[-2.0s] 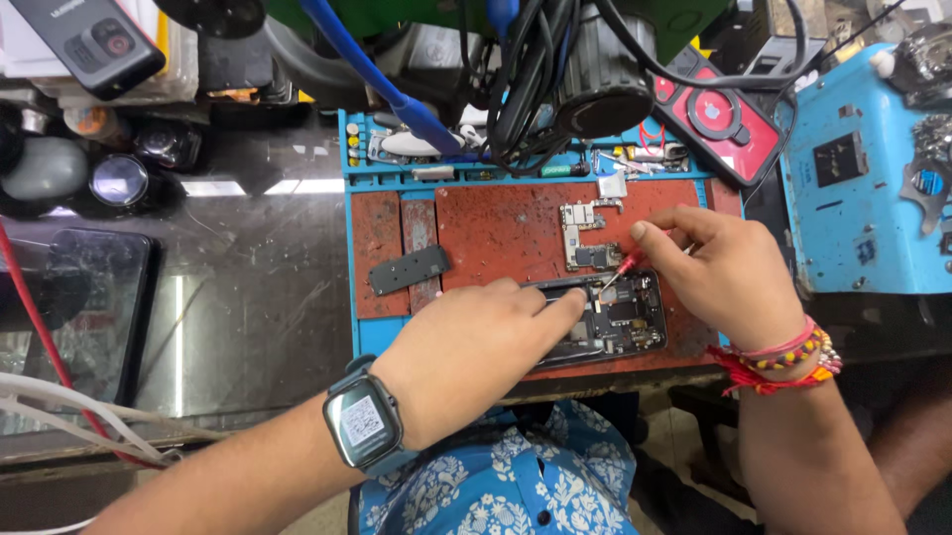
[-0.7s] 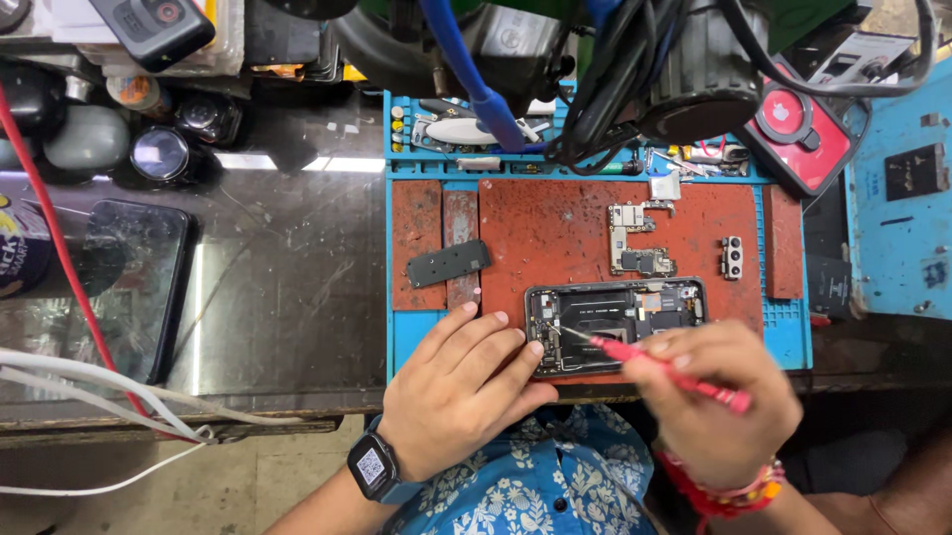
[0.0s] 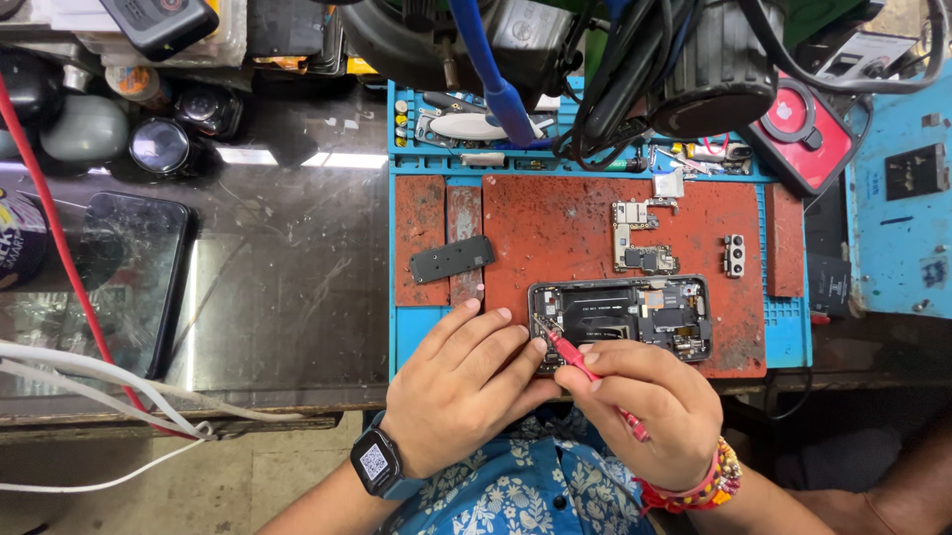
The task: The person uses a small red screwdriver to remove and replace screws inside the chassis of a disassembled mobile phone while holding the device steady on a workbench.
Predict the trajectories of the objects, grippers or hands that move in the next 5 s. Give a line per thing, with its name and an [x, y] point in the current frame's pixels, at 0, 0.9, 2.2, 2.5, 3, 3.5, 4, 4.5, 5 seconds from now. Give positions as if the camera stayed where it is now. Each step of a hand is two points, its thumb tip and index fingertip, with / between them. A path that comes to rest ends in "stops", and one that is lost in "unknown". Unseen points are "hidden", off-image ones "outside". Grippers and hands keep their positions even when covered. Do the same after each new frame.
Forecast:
small red screwdriver: [592, 379] [589, 415] [575, 382] [579, 382] [580, 376] [584, 364] [613, 320] [700, 309] [757, 305]
left hand: [552, 388]/[536, 345] [548, 390]/[532, 366] [544, 376]/[530, 344] [543, 374]/[529, 346] [544, 375]/[531, 345] [546, 374]/[530, 347] [548, 376]/[530, 346] stops
right hand: [559, 376]/[598, 377] [558, 413]/[595, 417] [544, 369]/[577, 379] [548, 368]/[579, 375] [549, 367]/[582, 370] [551, 348]/[583, 356] [587, 309]/[620, 325] [665, 295]/[695, 315] [727, 289]/[754, 308]

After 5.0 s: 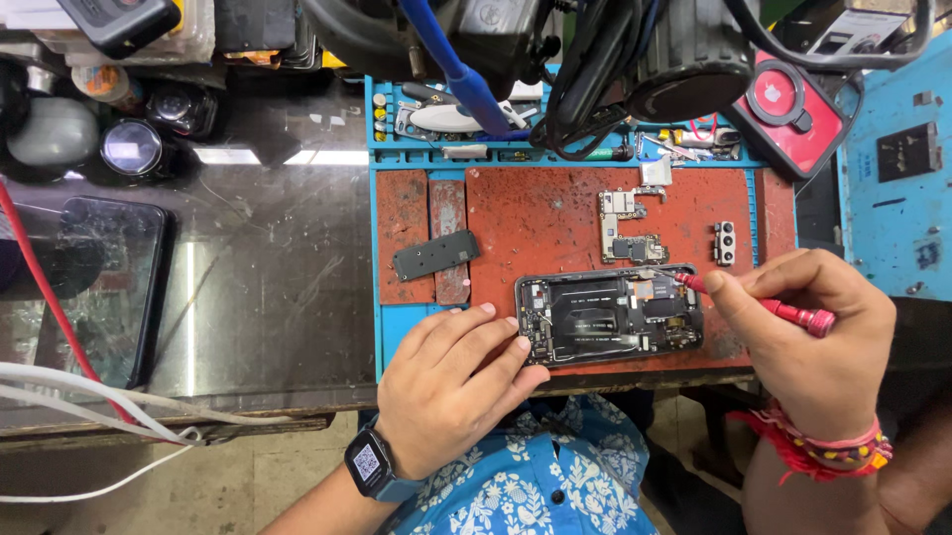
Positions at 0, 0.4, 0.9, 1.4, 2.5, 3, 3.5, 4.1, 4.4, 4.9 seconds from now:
small red screwdriver: [748, 299] [808, 316] [801, 388] [784, 402] [755, 353] [763, 378] [717, 338] [713, 323] [717, 345] [716, 331]
right hand: [718, 283]/[746, 302] [793, 286]/[833, 283] [753, 352]/[786, 368] [734, 352]/[764, 368] [713, 314]/[739, 332] [738, 306]/[736, 306] [701, 297]/[708, 289] [710, 317]/[711, 278] [711, 320]/[713, 293] [712, 307]/[710, 286]

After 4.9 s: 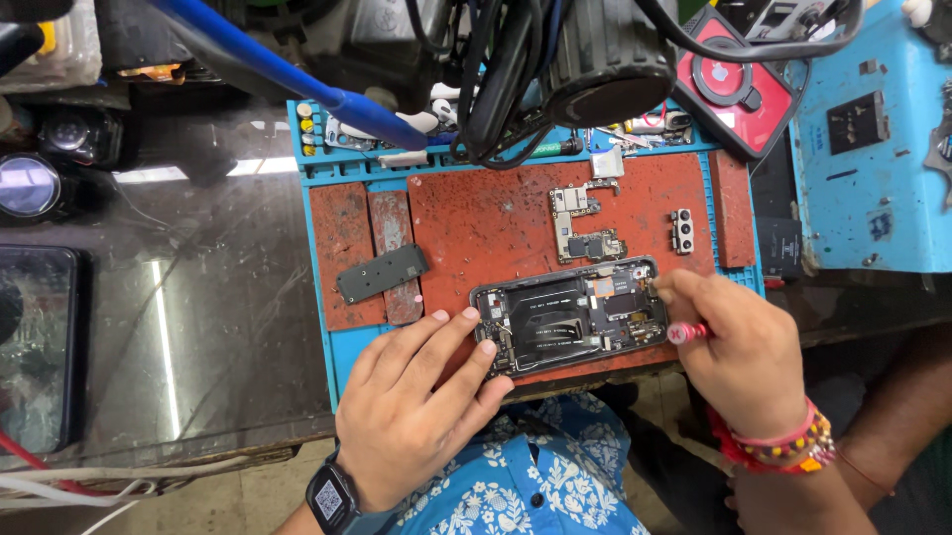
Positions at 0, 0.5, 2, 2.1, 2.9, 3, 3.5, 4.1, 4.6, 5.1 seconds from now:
small red screwdriver: [674, 322] [669, 292] [690, 380] [689, 387] [685, 380] [684, 361] [680, 340] [682, 361] [677, 340] [679, 389]
right hand: [669, 298]/[665, 278] [679, 293]/[655, 260] [683, 364]/[678, 337] [684, 370]/[675, 341] [690, 371]/[673, 335] [689, 356]/[674, 324] [689, 336]/[669, 304] [689, 359]/[675, 323] [682, 340]/[669, 308] [687, 382]/[667, 348]

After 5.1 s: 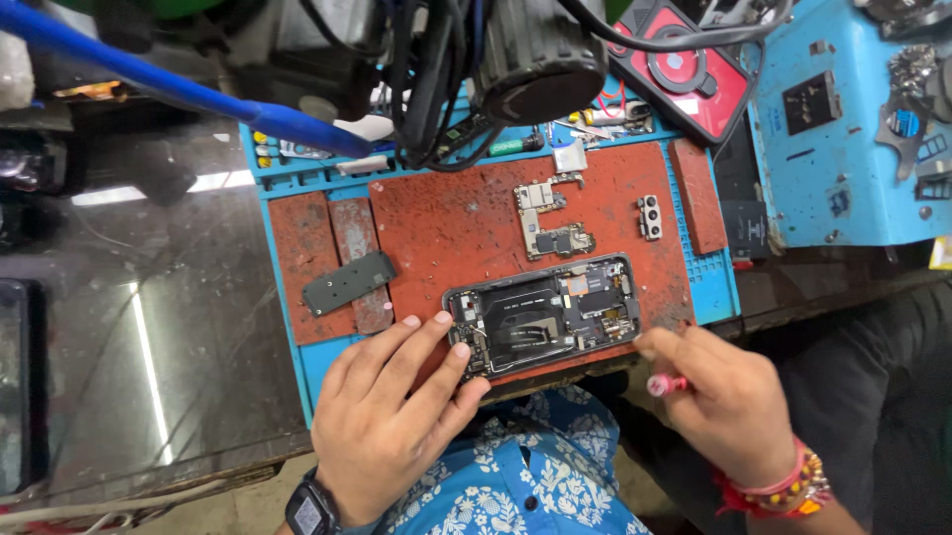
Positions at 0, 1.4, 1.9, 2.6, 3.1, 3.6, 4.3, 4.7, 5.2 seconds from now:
small red screwdriver: [657, 377] [633, 397] [617, 406] [740, 347] [734, 342] [727, 350] [715, 344] [717, 346] [684, 353]
left hand: [479, 383]/[459, 349] [480, 384]/[460, 347] [478, 384]/[459, 348] [480, 382]/[460, 345] [480, 382]/[460, 346] [480, 382]/[460, 346] [478, 382]/[458, 346] [479, 382]/[460, 348] [456, 377]/[457, 345]
right hand: [665, 370]/[643, 338] [620, 356]/[621, 344] [609, 378]/[606, 361] [748, 334]/[712, 346] [741, 329]/[708, 339] [726, 334]/[693, 341] [717, 329]/[683, 339] [713, 329]/[681, 341] [676, 336]/[649, 347]

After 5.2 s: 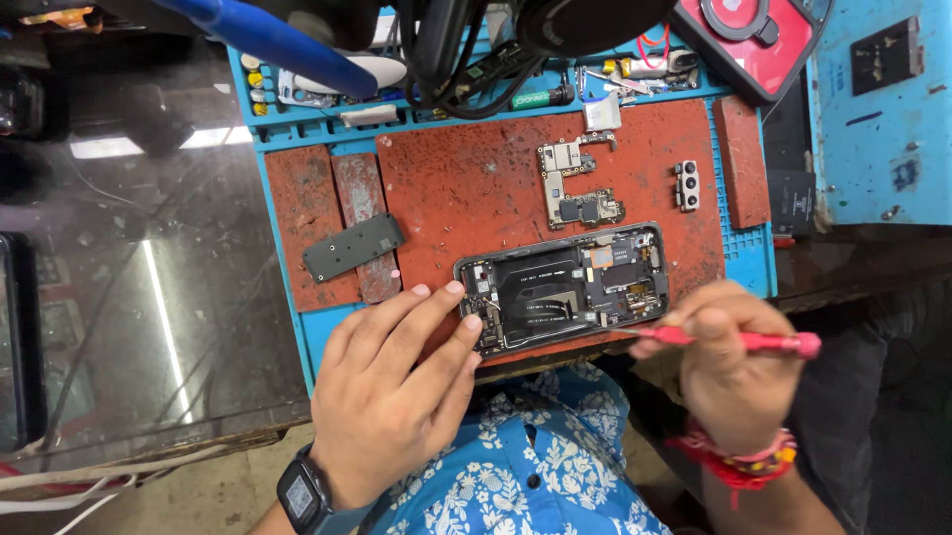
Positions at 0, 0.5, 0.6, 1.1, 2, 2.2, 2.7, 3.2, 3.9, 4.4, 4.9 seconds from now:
small red screwdriver: [721, 339] [611, 376] [605, 381] [599, 388] [596, 396] [609, 405] [584, 419] [563, 421] [531, 424] [512, 401] [556, 418]
left hand: [469, 355]/[472, 321] [463, 362]/[470, 323] [462, 364]/[471, 323] [458, 367]/[469, 324] [458, 368]/[467, 326] [457, 370]/[467, 329] [454, 368]/[454, 306] [467, 374]/[443, 303] [471, 368]/[436, 297] [467, 369]/[432, 299] [473, 367]/[448, 304]
right hand: [714, 320]/[681, 330] [591, 364]/[575, 365] [586, 371]/[572, 370] [572, 384]/[565, 374] [558, 399]/[556, 380] [584, 412]/[574, 387] [529, 404]/[553, 398] [510, 403]/[538, 396] [484, 394]/[507, 388] [471, 375]/[487, 367] [505, 399]/[523, 385]

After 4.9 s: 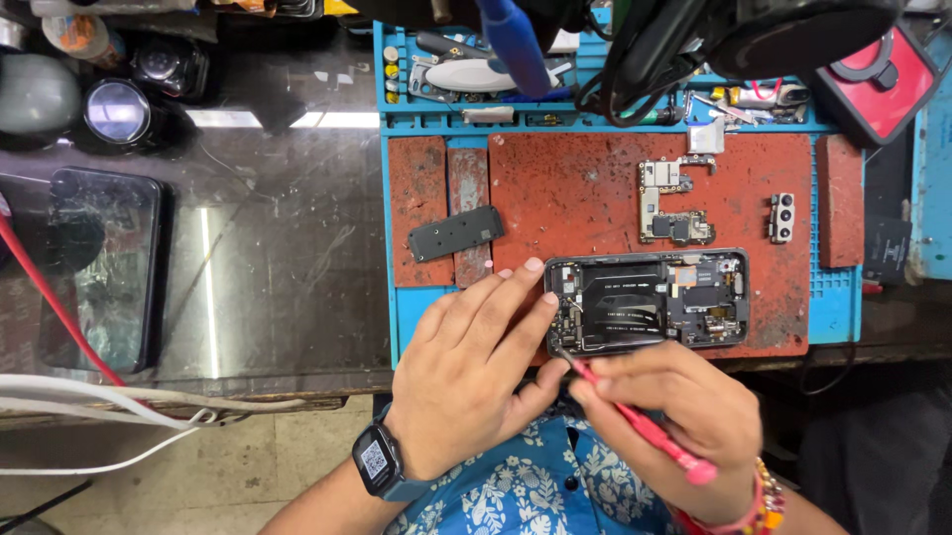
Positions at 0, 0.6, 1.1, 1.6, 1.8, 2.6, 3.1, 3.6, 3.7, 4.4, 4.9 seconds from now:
small red screwdriver: [637, 419] [885, 443] [759, 366] [749, 359] [750, 355] [878, 418] [827, 362] [589, 325] [586, 321] [578, 320] [579, 333]
left hand: [556, 359]/[546, 296] [564, 364]/[557, 321] [562, 365]/[554, 322] [559, 359]/[551, 299] [557, 359]/[547, 288] [566, 372]/[545, 309] [571, 373]/[550, 352] [564, 373]/[540, 357] stops
right hand: [583, 395]/[607, 383] [932, 402]/[895, 394] [689, 371]/[714, 314] [685, 357]/[706, 313] [683, 356]/[706, 314] [809, 387]/[786, 382] [782, 364]/[750, 362] [590, 325]/[559, 297] [584, 319]/[558, 292] [583, 335]/[548, 305] [586, 339]/[550, 319]

